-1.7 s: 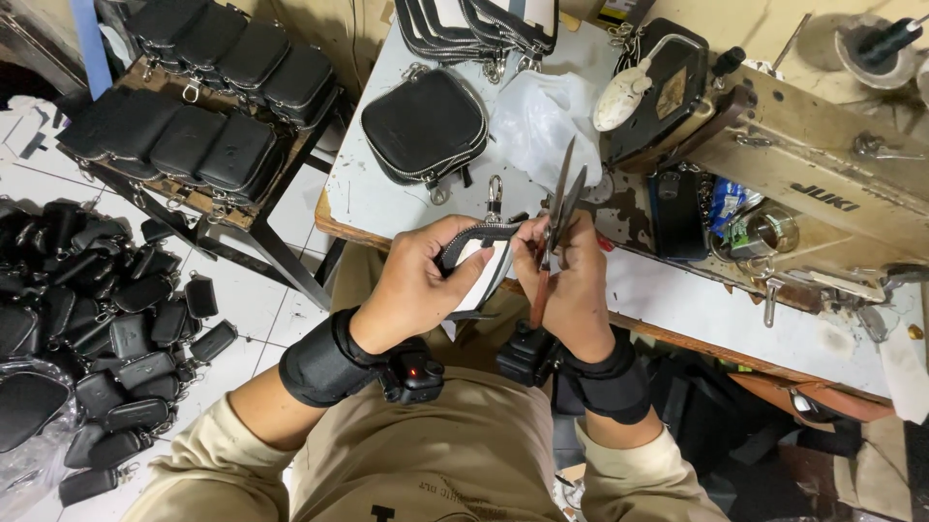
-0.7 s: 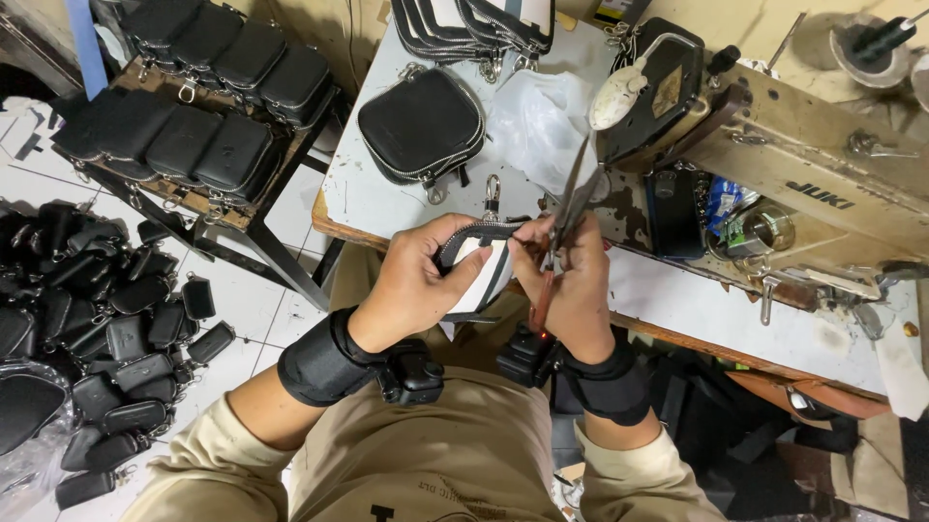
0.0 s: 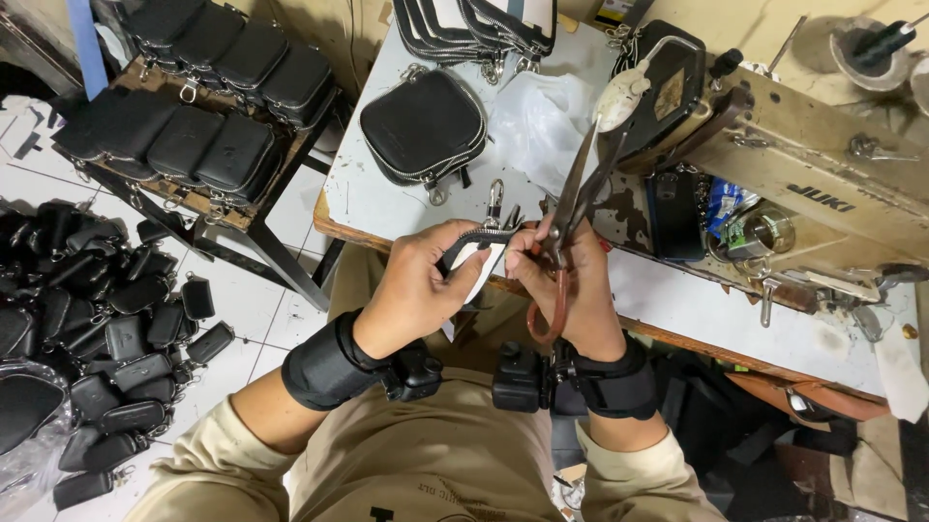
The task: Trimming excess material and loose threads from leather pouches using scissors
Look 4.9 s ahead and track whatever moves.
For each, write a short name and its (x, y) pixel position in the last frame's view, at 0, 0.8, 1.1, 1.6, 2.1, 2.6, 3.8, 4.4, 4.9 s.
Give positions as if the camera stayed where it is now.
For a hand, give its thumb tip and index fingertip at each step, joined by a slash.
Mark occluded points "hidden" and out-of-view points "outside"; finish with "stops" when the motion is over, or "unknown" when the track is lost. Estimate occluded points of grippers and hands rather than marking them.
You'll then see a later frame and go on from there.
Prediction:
large metal scissors with orange handles: (557, 239) (536, 255) (558, 248) (547, 253) (545, 253) (544, 253) (553, 274) (535, 277) (536, 279)
left hand: (482, 256)/(487, 231) (487, 259)/(495, 241) (490, 253)/(491, 240) (483, 258)/(490, 244) (478, 256)/(485, 241) (476, 249)/(483, 234) (456, 225)/(457, 201) stops
right hand: (506, 255)/(531, 239) (516, 245)/(534, 242) (520, 243)/(544, 231) (514, 246)/(540, 237) (518, 247)/(539, 239) (518, 249)/(539, 236) (515, 282)/(552, 271) (511, 289)/(544, 267) (508, 291)/(541, 269)

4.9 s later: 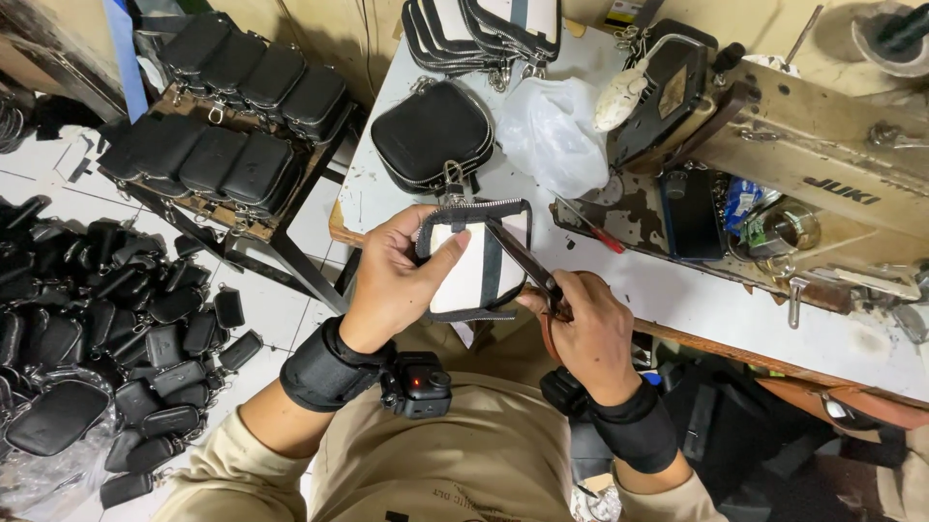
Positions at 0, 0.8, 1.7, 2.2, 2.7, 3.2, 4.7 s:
large metal scissors with orange handles: (547, 286) (547, 284) (586, 272) (583, 248) (583, 251) (581, 243) (572, 231)
black zip pouch with striped white panel: (475, 260) (473, 263) (440, 259) (386, 125) (431, 92) stops
left hand: (467, 238)/(462, 212) (467, 242)/(463, 214) (432, 228)/(422, 207) (383, 111)/(376, 85) (414, 209)/(405, 143) (395, 153)/(394, 129) (503, 16)/(484, 6)
right hand: (519, 298)/(553, 276) (521, 294)/(556, 274) (559, 275)/(573, 272) (563, 253)/(564, 262) (561, 253)/(566, 253) (554, 249)/(563, 248) (548, 248)/(568, 251)

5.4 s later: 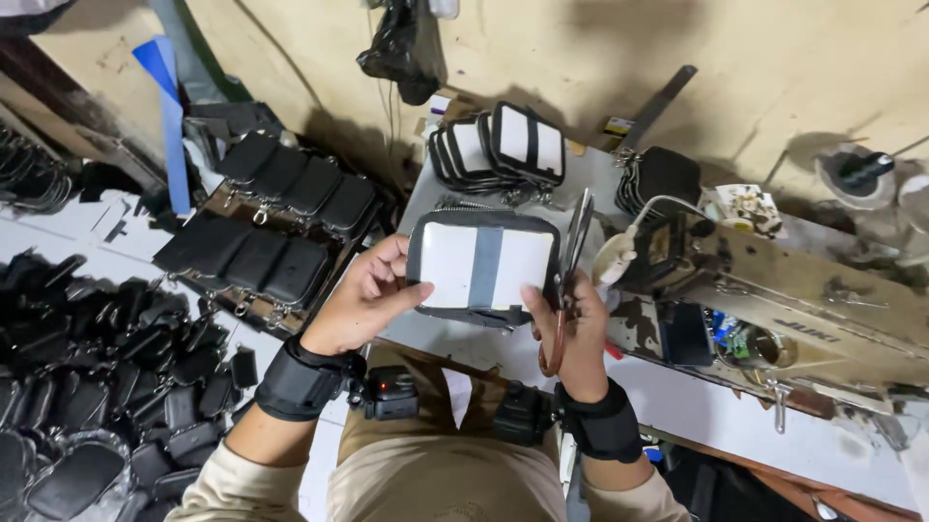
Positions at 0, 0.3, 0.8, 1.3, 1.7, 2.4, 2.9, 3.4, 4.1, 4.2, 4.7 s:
large metal scissors with orange handles: (565, 286) (558, 299) (571, 288) (577, 300) (509, 305) (512, 298) (512, 296) (517, 295) (528, 295) stops
black zip pouch with striped white panel: (483, 267) (470, 288) (479, 273) (448, 251) (452, 248) (440, 253) (442, 249) (439, 243) (442, 247) stops
left hand: (431, 290)/(433, 263) (441, 281)/(438, 250) (465, 296)/(469, 258) (455, 279)/(454, 240) (464, 273)/(466, 256) (451, 270)/(451, 287) (451, 269)/(446, 291) (451, 264)/(437, 296) (451, 263)/(445, 295) (450, 265)/(442, 298) (448, 266)/(433, 305)
right hand: (523, 287)/(540, 294) (521, 299)/(538, 298) (533, 284)/(547, 274) (535, 275)/(561, 266) (481, 303)/(495, 295) (476, 307)/(491, 299) (477, 293)/(495, 287) (475, 292)/(492, 287) (488, 296)/(506, 290) (478, 301)/(500, 291) (489, 295)/(501, 287)

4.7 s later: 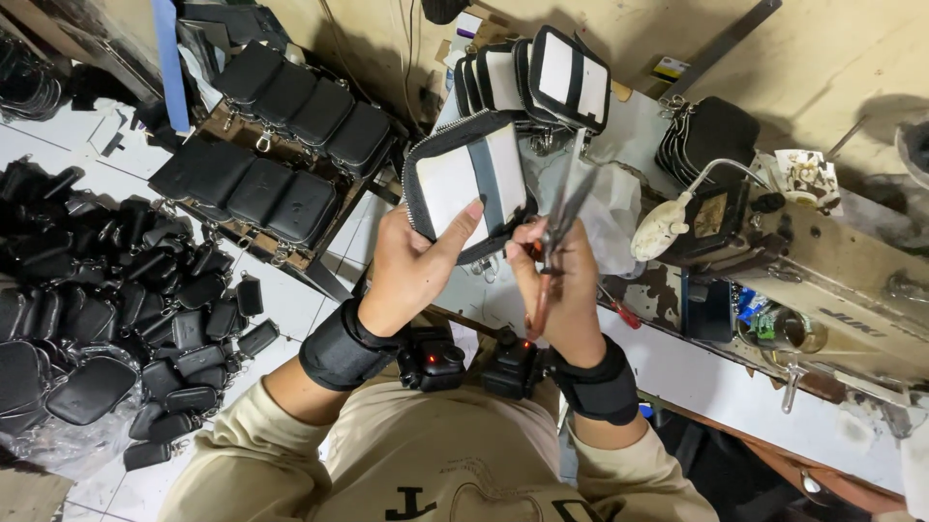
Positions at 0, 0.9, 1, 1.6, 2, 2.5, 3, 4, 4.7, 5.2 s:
large metal scissors with orange handles: (553, 252) (534, 242) (532, 236) (551, 237) (567, 254) (524, 258) (535, 262) (547, 266) (542, 297) (529, 292)
black zip pouch with striped white panel: (469, 186) (464, 184) (462, 180) (475, 185) (472, 189) (476, 186) (475, 189) (474, 187) (438, 171) (439, 166)
left hand: (467, 208)/(448, 251) (460, 213)/(451, 246) (459, 209)/(455, 237) (475, 212)/(462, 240) (493, 192)/(481, 221) (481, 215)/(475, 242) (482, 208)/(465, 248) (485, 204)/(480, 228) (457, 168)/(449, 157) (455, 172)/(453, 172)
right hand: (509, 243)/(525, 235) (495, 235)/(517, 230) (495, 233)/(515, 230) (510, 239)/(530, 230) (513, 249)/(541, 240) (508, 252)/(524, 245) (506, 252)/(522, 240) (507, 249)/(527, 236) (507, 310)/(536, 288) (503, 308)/(535, 290)

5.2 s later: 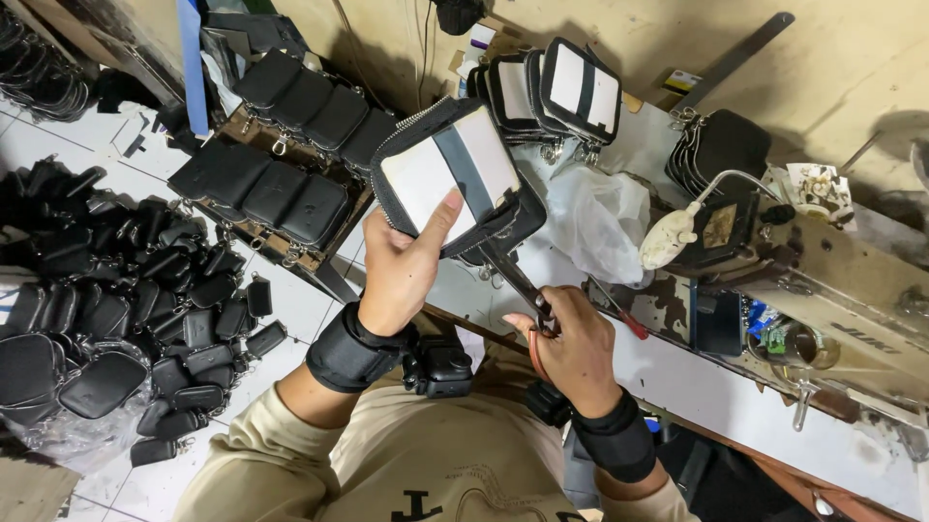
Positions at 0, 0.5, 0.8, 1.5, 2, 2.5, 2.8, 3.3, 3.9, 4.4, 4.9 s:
large metal scissors with orange handles: (534, 302) (532, 298) (531, 294) (605, 245) (618, 241) stops
black zip pouch with striped white panel: (447, 174) (453, 177) (451, 175) (508, 205) (530, 193) stops
left hand: (463, 181)/(461, 180) (470, 189)/(467, 183) (465, 190)/(459, 174) (478, 211)/(473, 169) (512, 257)/(514, 254) (506, 260)/(521, 249) (523, 250)/(522, 241) (527, 249)/(530, 242) (521, 253)/(522, 254) (507, 252)/(514, 241) (515, 262)/(513, 253)
right hand: (508, 316)/(540, 300) (506, 307)/(540, 295) (505, 310)/(537, 296) (562, 252)/(571, 245) (570, 242)/(583, 231) (570, 244)/(588, 231) (563, 248)/(581, 230) (569, 247)/(583, 225) stops

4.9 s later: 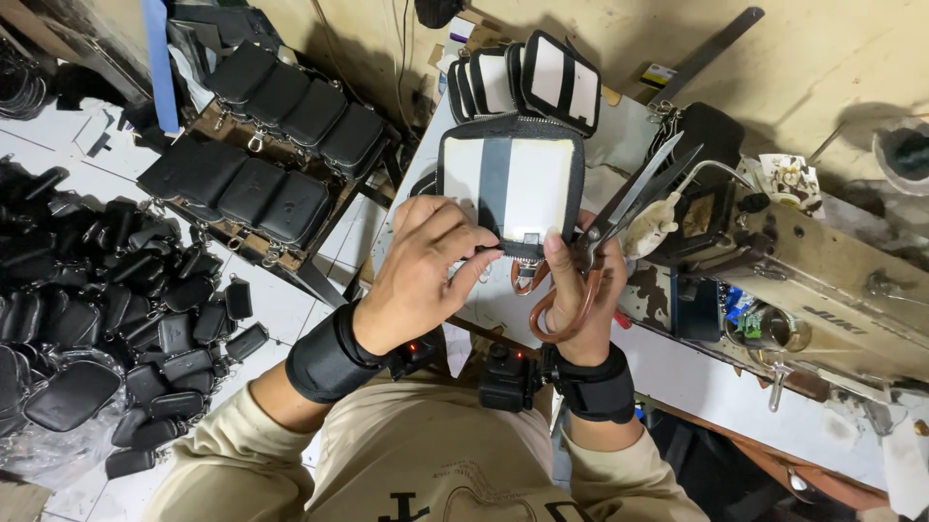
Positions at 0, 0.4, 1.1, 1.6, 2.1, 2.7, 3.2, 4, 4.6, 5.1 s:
left hand: (495, 255)/(493, 246) (489, 246)/(498, 241) (483, 234)/(488, 228) (493, 247)/(493, 242) (493, 248)/(496, 239) (495, 249)/(497, 240) (484, 240)/(485, 236) (510, 258)/(505, 234) (501, 245)/(501, 229) (486, 233)/(490, 227)
right hand: (547, 233)/(565, 214) (545, 228)/(565, 210) (545, 225)/(565, 207) (536, 236)/(556, 218) (541, 232)/(562, 215) (541, 228)/(566, 211) (546, 225)/(573, 207) (548, 222)/(572, 208) (559, 212)/(585, 196) (558, 218)/(579, 201)

